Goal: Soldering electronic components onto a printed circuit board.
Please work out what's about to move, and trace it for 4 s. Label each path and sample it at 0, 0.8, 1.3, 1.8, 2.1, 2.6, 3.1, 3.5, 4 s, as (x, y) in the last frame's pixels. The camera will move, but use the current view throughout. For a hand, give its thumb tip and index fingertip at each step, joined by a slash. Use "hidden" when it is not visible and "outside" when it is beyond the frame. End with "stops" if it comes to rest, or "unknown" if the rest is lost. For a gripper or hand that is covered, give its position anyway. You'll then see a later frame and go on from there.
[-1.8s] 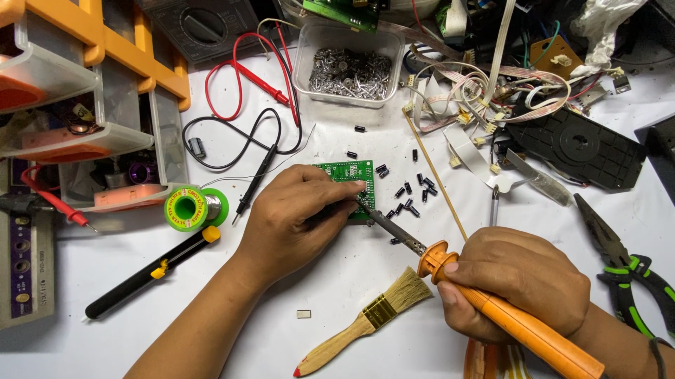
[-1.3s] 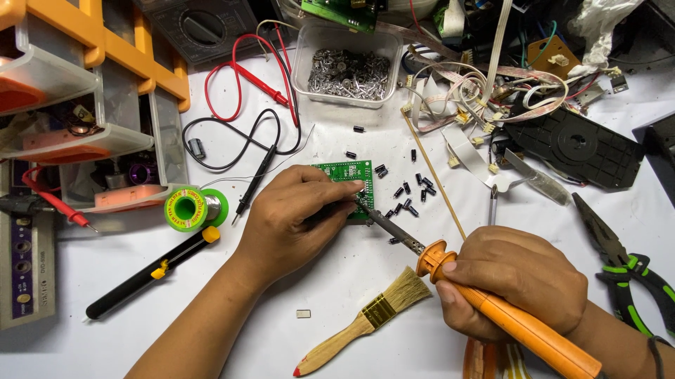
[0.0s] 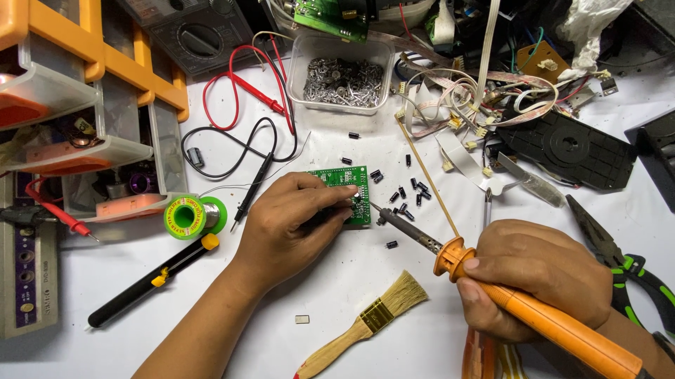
orange soldering iron: (483, 277) (476, 279) (481, 273) (494, 270) (494, 268) (489, 267) (487, 268) (481, 274) (466, 284)
left hand: (348, 209)/(353, 188) (353, 214)/(351, 204) (351, 210)/(350, 203) (349, 219)/(343, 183) (348, 220)/(339, 187) (345, 220)/(340, 191) (345, 211)/(339, 201) (337, 227)/(332, 216) (330, 226)/(333, 219)
right hand: (466, 277)/(469, 259) (456, 277)/(460, 261) (461, 267)/(465, 254) (477, 266)/(481, 253) (478, 263)/(482, 253) (473, 263)/(479, 250) (472, 261)/(477, 251) (464, 272)/(469, 260) (449, 285)/(452, 271)

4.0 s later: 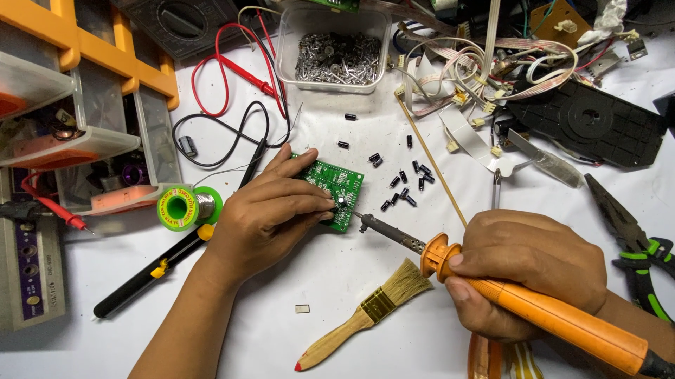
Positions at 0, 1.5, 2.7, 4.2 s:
orange soldering iron: (470, 276) (465, 274) (460, 272) (457, 272)
right hand: (452, 276)/(456, 262) (444, 269)/(449, 258) (440, 267)/(445, 257) (436, 265)/(441, 255)

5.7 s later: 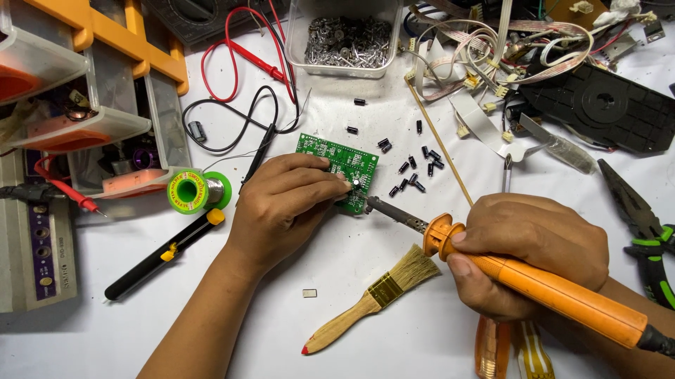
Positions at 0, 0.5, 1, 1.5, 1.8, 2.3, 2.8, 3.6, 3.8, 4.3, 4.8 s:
orange soldering iron: (475, 255) (471, 253) (466, 252) (466, 252) (470, 254) (513, 256) (548, 240) (550, 234) (552, 230) (575, 211) (540, 213)
small green circuit board: (334, 174) (334, 173) (334, 173) (335, 173) (335, 172) (334, 173) (333, 174) (332, 174) (332, 174) (333, 173) (314, 172)
left hand: (340, 192)/(345, 189) (339, 191)/(345, 188) (338, 190)/(346, 189) (337, 190)/(345, 189) (338, 190)/(347, 189) (337, 190)/(345, 189) (337, 192)/(345, 189) (337, 194)/(342, 190) (338, 197)/(342, 189) (351, 220)/(333, 178) (311, 192)/(312, 178)
right hand: (455, 248)/(461, 238) (449, 247)/(454, 237) (447, 246)/(452, 235) (447, 246)/(452, 235) (450, 247)/(455, 236) (506, 264)/(502, 244) (549, 243)/(554, 224) (545, 233)/(556, 215) (550, 226)/(555, 209) (573, 208)/(581, 186) (500, 231)/(523, 217)

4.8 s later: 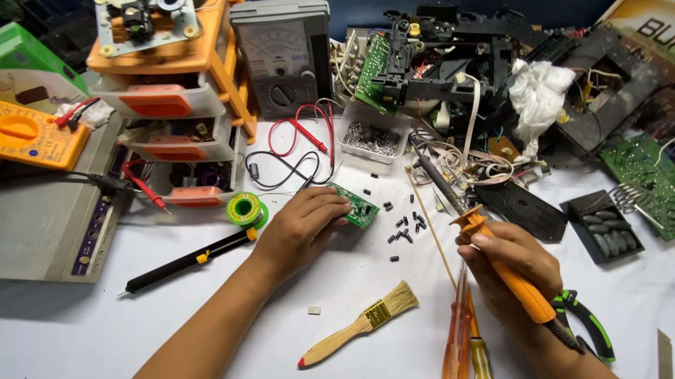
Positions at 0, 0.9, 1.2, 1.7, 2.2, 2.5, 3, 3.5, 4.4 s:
orange soldering iron: (485, 240) (452, 253) (451, 253) (452, 251) (439, 239) (448, 238) (464, 245) stops
small green circuit board: (349, 206) (388, 242) (387, 243) (386, 241) (372, 221) (356, 199) (357, 196) stops
left hand: (344, 220)/(347, 209) (362, 258)/(371, 246) (362, 260)/(371, 248) (358, 254)/(373, 248) (347, 231)/(357, 223) (334, 213)/(345, 205) (348, 215)/(348, 207) (356, 209)/(357, 206) (357, 210)/(359, 206)
right hand: (464, 252)/(476, 240) (429, 267)/(443, 260) (429, 268)/(445, 261) (429, 263)/(444, 258) (419, 254)/(429, 245) (435, 249)/(442, 243) (460, 255)/(463, 245) (467, 251)/(468, 243) (463, 255)/(465, 244)

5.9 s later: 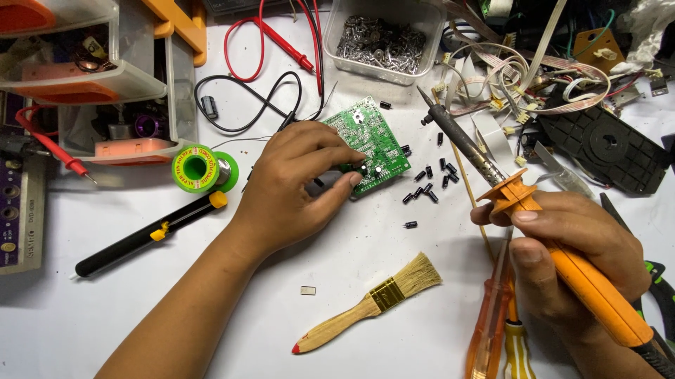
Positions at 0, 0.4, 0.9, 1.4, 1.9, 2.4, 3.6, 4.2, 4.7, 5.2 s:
orange soldering iron: (529, 219) (541, 216) (565, 247) (534, 259) (524, 254) (520, 253) (516, 251) (514, 251) (514, 252) (543, 261)
left hand: (361, 173)/(361, 160) (362, 191)/(357, 158) (368, 190)/(366, 151) (367, 202)/(368, 168) (371, 201)/(370, 175) (371, 201)/(370, 175) (374, 200)/(372, 174) stops
right hand: (528, 239)/(529, 221) (544, 236)/(544, 213) (636, 271)/(593, 255) (578, 263)/(546, 253) (559, 250)/(537, 243) (547, 254)/(533, 242) (540, 248)/(524, 236) (534, 245)/(522, 237) (531, 246)/(515, 234) (572, 261)/(552, 247)

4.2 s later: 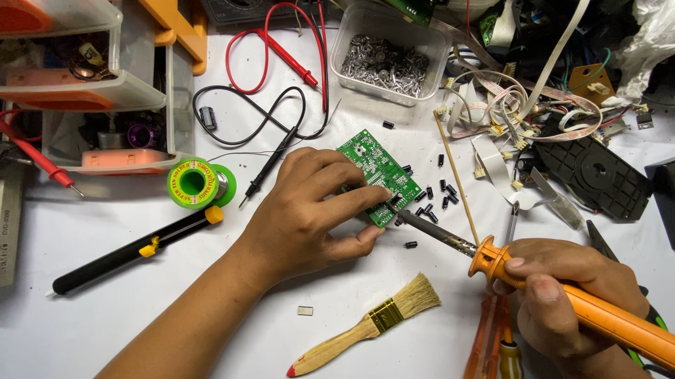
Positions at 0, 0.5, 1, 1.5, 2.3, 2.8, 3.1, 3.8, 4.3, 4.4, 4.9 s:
orange soldering iron: (517, 276) (517, 276) (546, 287) (593, 284) (598, 279) (593, 260) (585, 255) (534, 243) (511, 244) (513, 244) (508, 238)
small green circuit board: (376, 178) (374, 179) (373, 176) (359, 155) (361, 141) (361, 141) (361, 141) (364, 138) (366, 131) stops
thin solder wire: (263, 155) (263, 155) (263, 155) hidden hidden hidden hidden (332, 142) (335, 130) (334, 130) (332, 136)
left hand: (382, 222)/(383, 194) (379, 221)/(381, 196) (377, 222)/(381, 191) (365, 202)/(354, 178) (287, 182)/(281, 155) (298, 139)/(298, 114) (278, 119)/(279, 119) (326, 149)/(361, 137) (348, 162)/(361, 146) (346, 157)/(358, 145) (344, 154)/(358, 149)
right hand: (537, 271)/(524, 262) (534, 272)/(518, 259) (575, 288)/(554, 273) (617, 277)/(587, 265) (621, 279)/(573, 257) (618, 265)/(575, 240) (609, 257)/(563, 232) (546, 241)/(524, 227) (488, 246)/(498, 233) (491, 242)/(503, 227) (497, 243)/(498, 223)

